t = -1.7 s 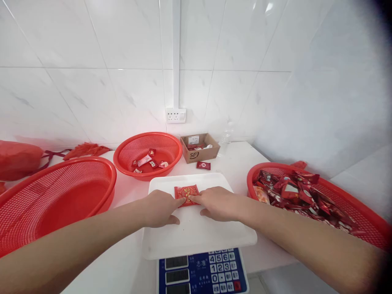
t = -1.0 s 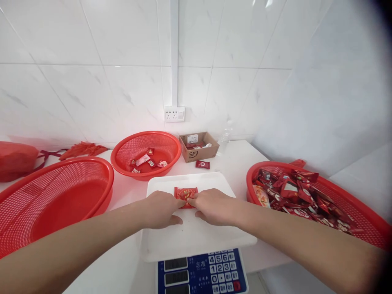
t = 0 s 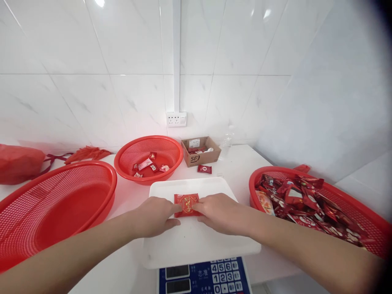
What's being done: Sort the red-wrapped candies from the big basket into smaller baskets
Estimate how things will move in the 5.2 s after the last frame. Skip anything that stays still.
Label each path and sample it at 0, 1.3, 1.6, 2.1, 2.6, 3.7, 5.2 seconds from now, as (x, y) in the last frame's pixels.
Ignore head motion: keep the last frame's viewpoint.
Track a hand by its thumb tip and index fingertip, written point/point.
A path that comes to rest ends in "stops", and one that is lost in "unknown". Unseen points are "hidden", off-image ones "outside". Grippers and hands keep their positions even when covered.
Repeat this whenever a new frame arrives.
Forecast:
left hand: (178, 222)/(182, 214) (181, 211)/(182, 203) (184, 208)/(180, 209) (185, 217)/(186, 213) (186, 205)/(185, 195) (193, 198)/(184, 184) unknown
right hand: (200, 219)/(197, 216) (202, 212)/(199, 209) (199, 213)/(201, 214) (198, 218)/(195, 216) (195, 203)/(192, 197) (192, 203)/(193, 199) (303, 216)/(295, 208)

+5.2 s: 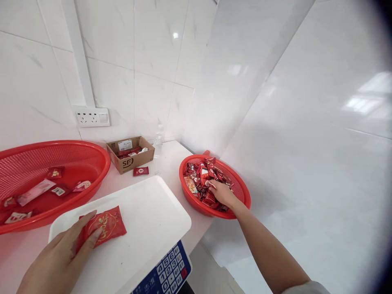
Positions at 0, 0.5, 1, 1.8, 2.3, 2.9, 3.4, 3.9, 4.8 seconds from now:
red packet with gold print: hidden hidden hidden (105, 222) (105, 222) (104, 222) (98, 222) (96, 225) (109, 216)
red candy with cartoon figures: hidden hidden hidden (130, 226) (130, 226) (134, 216) (126, 211) (131, 213) (131, 213)
dark red candy with white label: hidden hidden hidden (144, 216) (141, 246) (142, 236) (139, 230) (148, 228) (148, 230)
red candy with white pattern: hidden hidden (207, 177) (156, 203) (155, 207) (115, 254) (117, 249) hidden hidden
right hand: (210, 187)/(206, 183) (203, 187)/(202, 187) (205, 180)/(204, 180) (154, 195)/(147, 194) (151, 203)/(146, 200) (140, 250)/(128, 220) (140, 234)/(128, 214) (185, 213)/(180, 199) (214, 215)/(206, 206)

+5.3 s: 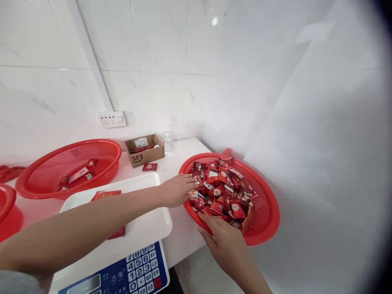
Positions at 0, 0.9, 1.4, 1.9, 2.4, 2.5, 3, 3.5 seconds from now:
red packet with gold print: (107, 196) (107, 196) (107, 196) (105, 204) (102, 203) (102, 201) (83, 207) (91, 202)
dark red candy with white label: (117, 233) (117, 233) (114, 236) (112, 230) (119, 222) (118, 217) (97, 249) (100, 232)
red candy with white pattern: hidden (87, 233) (82, 234) (77, 235) (79, 234) (87, 230) (86, 238) (75, 238)
dark red candy with white label: hidden (161, 185) (138, 203) (121, 209) (121, 205) (123, 204) (111, 217) (103, 214)
left hand: (190, 197)/(198, 188) (164, 179)/(169, 179) (135, 224)/(144, 203) (94, 231)/(107, 202) (89, 245)/(105, 210) (97, 242)/(108, 207) (106, 244)/(117, 206) (92, 257)/(114, 218)
right hand: (203, 225)/(198, 214) (202, 227)/(200, 215) (201, 228)/(200, 215) (154, 233)/(155, 213) (119, 229)/(121, 207) (118, 225)/(120, 204) (134, 218)/(136, 202) (142, 224)/(146, 208)

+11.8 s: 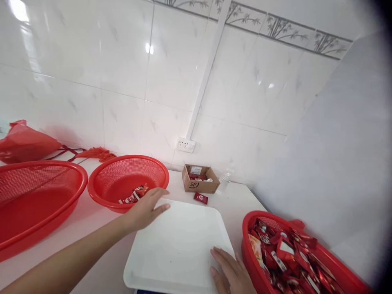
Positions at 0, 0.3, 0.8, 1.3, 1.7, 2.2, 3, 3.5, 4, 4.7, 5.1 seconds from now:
red candy with round logo: hidden hidden hidden hidden hidden (186, 254) (183, 248) (180, 243) (181, 244) (181, 243) (177, 242)
orange-red candy with gold lettering: hidden hidden hidden hidden (282, 253) (179, 236) (166, 233) (174, 226) hidden hidden (169, 226)
shiny red candy: hidden hidden hidden hidden (301, 251) (212, 221) (201, 228) (200, 229) (194, 231) (192, 229) (187, 230)
left hand: (168, 203)/(169, 194) (183, 263)/(194, 240) (177, 258)/(190, 236) (173, 241)/(183, 222) (174, 244)/(185, 225) (176, 247)/(188, 222) (166, 239)/(174, 233) (170, 226)/(175, 226) (174, 241)/(180, 236) (176, 242)/(182, 236) (180, 227)/(183, 225)

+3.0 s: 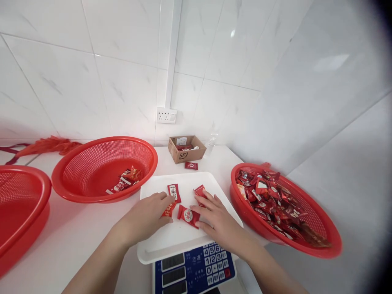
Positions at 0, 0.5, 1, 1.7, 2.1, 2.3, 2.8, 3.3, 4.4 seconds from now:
orange-red candy with gold lettering: (169, 209) (175, 200) hidden hidden (172, 203) (167, 201) (170, 202) (172, 204) (174, 199)
shiny red candy: (200, 194) (199, 194) (194, 198) (192, 197) (190, 201) (188, 202) (189, 195) (196, 190) (189, 201)
left hand: (170, 214)/(177, 206) (171, 201)/(175, 200) (179, 212)/(182, 206) (181, 213)/(184, 206) (183, 200)/(185, 197) (183, 197)/(182, 204) (187, 204)/(184, 206) (172, 196)/(173, 192) (174, 200)/(177, 193)
right hand: (197, 223)/(188, 209) (198, 212)/(190, 198) (197, 207)/(188, 194) (194, 204)/(188, 189) (187, 210)/(191, 181) (186, 210)/(181, 199) (190, 203)/(181, 197) (202, 195)/(195, 183) (191, 220)/(178, 208)

